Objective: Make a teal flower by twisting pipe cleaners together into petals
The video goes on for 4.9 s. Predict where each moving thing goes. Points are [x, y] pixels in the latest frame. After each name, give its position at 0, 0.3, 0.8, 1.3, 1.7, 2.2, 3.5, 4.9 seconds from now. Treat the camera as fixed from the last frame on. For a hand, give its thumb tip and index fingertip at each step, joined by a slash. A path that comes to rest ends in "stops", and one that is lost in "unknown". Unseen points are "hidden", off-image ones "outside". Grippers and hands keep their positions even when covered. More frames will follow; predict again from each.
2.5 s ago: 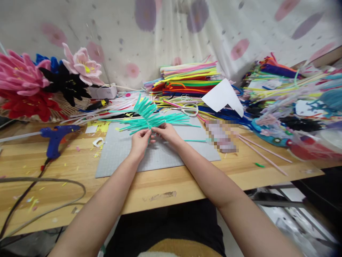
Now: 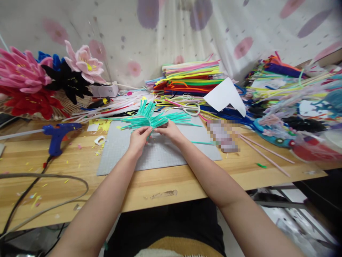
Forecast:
teal pipe cleaner frond with long stem: [149, 118] [149, 114] [146, 117] [149, 115] [147, 119] [145, 119] [145, 120] [139, 119]
right hand: [153, 130]/[156, 127] [154, 129]/[158, 129] [153, 131]/[156, 129] [153, 130]/[157, 126] [154, 126]/[158, 126] [155, 126]/[160, 126] [153, 127]/[157, 127] [160, 131]/[159, 132]

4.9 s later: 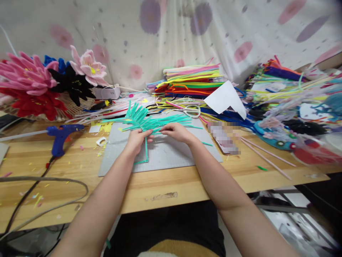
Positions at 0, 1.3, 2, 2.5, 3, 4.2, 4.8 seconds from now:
teal pipe cleaner frond with long stem: [140, 121] [138, 123] [136, 123] [143, 121] [138, 121] [144, 121] [157, 122]
single teal pipe cleaner: [203, 143] [185, 138] [171, 161] [135, 149] [124, 133] [128, 131] [133, 124]
right hand: [161, 133]/[159, 133] [161, 124]/[160, 125] [160, 128]/[163, 132] [163, 128]/[162, 126] [161, 128]/[161, 125] [161, 133]/[160, 128] [155, 137]/[156, 135]

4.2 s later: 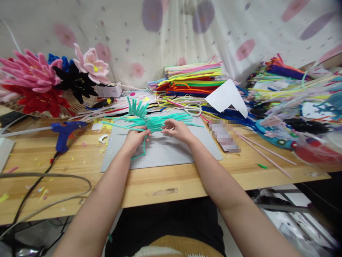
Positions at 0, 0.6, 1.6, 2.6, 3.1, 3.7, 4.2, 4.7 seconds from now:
teal pipe cleaner frond with long stem: [145, 119] [159, 120] [168, 115] [167, 113] [157, 106] [156, 110] [163, 109] [165, 110]
single teal pipe cleaner: [130, 128] [135, 121] [140, 112] [150, 123] [151, 132] [151, 134] [163, 142] [168, 129]
left hand: [153, 130]/[150, 129] [152, 128]/[149, 125] [151, 123]/[141, 120] [155, 123]/[153, 126] [147, 115]/[145, 119] [145, 119]/[143, 122] [154, 130]/[153, 127] [154, 128]/[153, 127]
right hand: [162, 130]/[161, 126] [157, 135]/[157, 133] [158, 130]/[160, 129] [156, 128]/[157, 127] [153, 127]/[154, 123] [157, 126]/[158, 125] stops

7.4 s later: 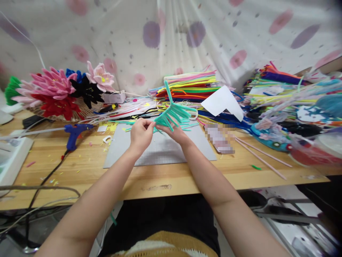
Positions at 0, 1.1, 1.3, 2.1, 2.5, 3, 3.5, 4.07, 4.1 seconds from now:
teal pipe cleaner frond with long stem: [170, 116] [145, 112] [144, 113] [144, 118] [149, 115] [148, 114] [150, 114] [151, 117] [152, 117]
left hand: [153, 122]/[153, 126] [143, 123]/[142, 127] [145, 123]/[143, 128] [143, 127]/[142, 129] [147, 130]/[146, 130] [143, 126]/[142, 128] [144, 125]/[143, 128] [145, 127]/[142, 130] [145, 128]/[143, 131]

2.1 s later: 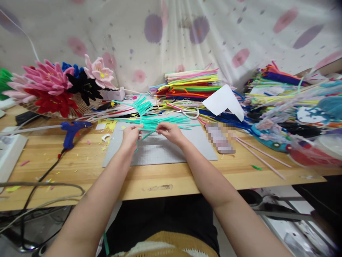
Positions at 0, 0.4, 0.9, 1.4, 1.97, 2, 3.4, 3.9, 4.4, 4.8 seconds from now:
teal pipe cleaner frond with long stem: [145, 116] [150, 113] [149, 112] [150, 112] [152, 115] [153, 115] [158, 118] stops
left hand: [144, 126]/[143, 127] [148, 129]/[147, 128] [144, 124]/[142, 127] [145, 123]/[144, 127] [145, 126]/[143, 129] [146, 126]/[143, 129] [155, 129]/[151, 131] [152, 132]/[151, 128] [154, 130]/[153, 129] [151, 130]/[151, 124]
right hand: [157, 131]/[157, 132] [160, 131]/[158, 132] [155, 132]/[158, 129] [155, 131]/[156, 134] [153, 138]/[156, 126] [152, 137]/[156, 125] [152, 132]/[157, 122] [152, 131]/[160, 122] [152, 132]/[160, 119] [152, 132]/[160, 119]

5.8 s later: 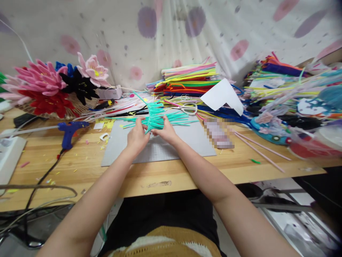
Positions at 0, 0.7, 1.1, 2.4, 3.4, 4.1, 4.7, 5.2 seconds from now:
left hand: [149, 132]/[145, 119] [152, 132]/[150, 128] [151, 132]/[149, 131] [149, 128]/[147, 123] [153, 127]/[150, 128] [151, 130]/[149, 132] [155, 129]/[150, 136] [149, 127]/[144, 129]

